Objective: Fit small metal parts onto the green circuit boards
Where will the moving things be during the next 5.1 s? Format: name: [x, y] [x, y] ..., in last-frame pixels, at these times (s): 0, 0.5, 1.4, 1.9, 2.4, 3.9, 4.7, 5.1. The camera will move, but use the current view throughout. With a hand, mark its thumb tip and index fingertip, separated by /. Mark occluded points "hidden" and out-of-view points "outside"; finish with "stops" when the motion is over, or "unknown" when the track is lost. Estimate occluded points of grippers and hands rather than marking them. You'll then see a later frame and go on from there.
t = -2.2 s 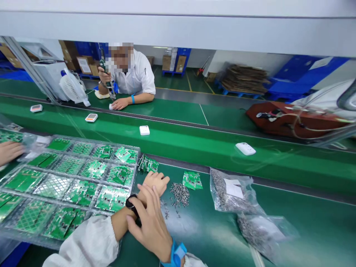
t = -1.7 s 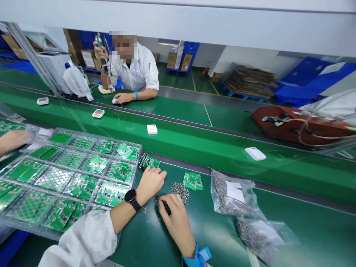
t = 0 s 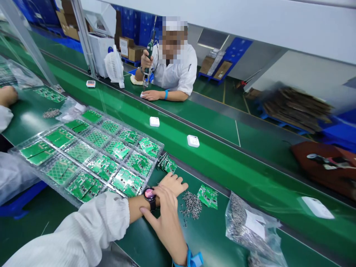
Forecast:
left hand: [179, 185]/[181, 188] [180, 185]/[181, 187] [178, 186]/[182, 187] [179, 185]/[181, 186] [183, 186]/[184, 185] [191, 193]/[198, 191] stops
right hand: [144, 205]/[150, 192] [145, 204]/[152, 190] [163, 209]/[157, 206] [165, 208]/[162, 212] [189, 197]/[190, 197] [197, 194]/[200, 199] [196, 194]/[199, 201] [196, 193]/[196, 200]

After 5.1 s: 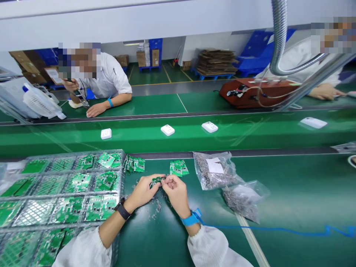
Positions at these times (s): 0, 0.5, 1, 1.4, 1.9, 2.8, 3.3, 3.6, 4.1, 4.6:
green circuit board: [157, 181] [183, 170] [191, 169] [192, 173] stops
green circuit board: [140, 165] [142, 168] [144, 171] [148, 173] [153, 174] [150, 180] [152, 180] [153, 179] [150, 178] [152, 177]
left hand: [160, 183]/[166, 176] [152, 174]/[151, 164] [148, 174]/[148, 169] [148, 177]/[153, 172] [154, 180]/[155, 160] [155, 181]/[153, 173] [157, 183]/[154, 177] [159, 184]/[155, 176] [152, 178]/[153, 175] [156, 179]/[158, 177]
right hand: [162, 180]/[166, 184] [190, 168]/[192, 170] [192, 173]/[190, 173] [178, 192]/[176, 190] [183, 193]/[182, 191] [174, 208]/[173, 206] [176, 210]/[174, 207] [178, 212]/[177, 208] [157, 183]/[154, 182] [159, 178]/[158, 177]

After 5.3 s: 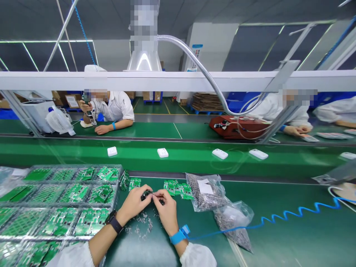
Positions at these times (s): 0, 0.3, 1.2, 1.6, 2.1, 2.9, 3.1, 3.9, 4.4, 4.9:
green circuit board: [146, 194] [147, 195] [137, 185] [139, 186] [139, 186] [141, 188] [141, 188] [145, 194] [142, 189] [147, 194]
left hand: [152, 194]/[153, 193] [152, 195]/[154, 196] [147, 182]/[146, 184] [147, 184]/[148, 185] [148, 184]/[148, 185] [150, 187]/[150, 187] [150, 187]/[150, 186] [154, 200]/[155, 193] [151, 191]/[147, 185] [151, 197]/[155, 189]
right hand: [154, 194]/[154, 195] [154, 195]/[155, 199] [138, 216]/[136, 218] [140, 219]/[139, 219] [139, 218]/[133, 219] [143, 215]/[135, 210] [146, 205]/[142, 200] [151, 200]/[153, 192] [151, 197]/[152, 199] [153, 196]/[155, 201]

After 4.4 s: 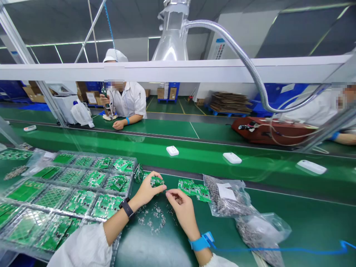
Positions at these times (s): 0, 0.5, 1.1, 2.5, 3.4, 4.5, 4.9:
green circuit board: [157, 182] [161, 188] [164, 195] [201, 193] stops
green circuit board: [147, 176] [147, 176] [147, 176] [154, 183] [162, 185] [162, 188] [164, 189]
left hand: [165, 186]/[161, 179] [166, 191]/[170, 184] [169, 196]/[176, 191] [152, 189]/[161, 175] [167, 191]/[165, 186] [168, 192]/[163, 189] [166, 192]/[164, 191]
right hand: [166, 191]/[166, 194] [168, 191]/[169, 196] [170, 193]/[173, 200] [161, 202]/[156, 203] [168, 190]/[167, 193] [166, 191]/[166, 195] [166, 194]/[165, 198]

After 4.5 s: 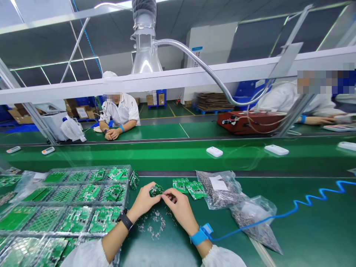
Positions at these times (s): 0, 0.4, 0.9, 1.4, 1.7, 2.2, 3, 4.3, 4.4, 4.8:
green circuit board: [156, 191] [158, 191] [157, 191] [157, 194] [158, 197] [158, 198] [150, 186] [152, 189] stops
left hand: [164, 194]/[160, 192] [162, 194]/[161, 194] [165, 192]/[165, 189] [164, 195]/[167, 193] [165, 196]/[168, 195] [165, 197]/[167, 198] [157, 184]/[159, 185] [162, 191]/[161, 185] [163, 193]/[161, 185] [162, 194]/[163, 189]
right hand: [162, 193]/[163, 197] [162, 197]/[162, 201] [164, 190]/[165, 193] [164, 191]/[164, 194] [164, 192]/[164, 197] [164, 192]/[165, 197] [160, 215]/[161, 214] [160, 196]/[161, 200] [162, 193]/[163, 197] [162, 194]/[164, 197]

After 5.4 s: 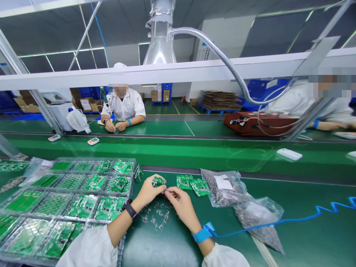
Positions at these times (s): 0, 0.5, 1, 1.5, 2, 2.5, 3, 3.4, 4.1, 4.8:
green circuit board: [159, 182] [159, 183] [159, 183] [159, 186] [161, 186] [162, 187] [164, 188] [164, 189] [166, 191] [198, 185]
left hand: [165, 186]/[165, 182] [164, 187]/[165, 183] [165, 186]/[164, 184] [163, 189]/[164, 189] [163, 189]/[166, 186] [164, 190]/[168, 187] [166, 191]/[173, 186] [166, 192]/[173, 186] [171, 196]/[174, 187] [154, 180]/[158, 176]
right hand: [165, 190]/[163, 193] [167, 188]/[166, 193] [170, 187]/[166, 189] [168, 189]/[166, 189] [167, 189]/[168, 191] [166, 188]/[173, 192] [168, 188]/[176, 192] [168, 189]/[176, 192] [170, 190]/[178, 194] [204, 180]/[202, 177]

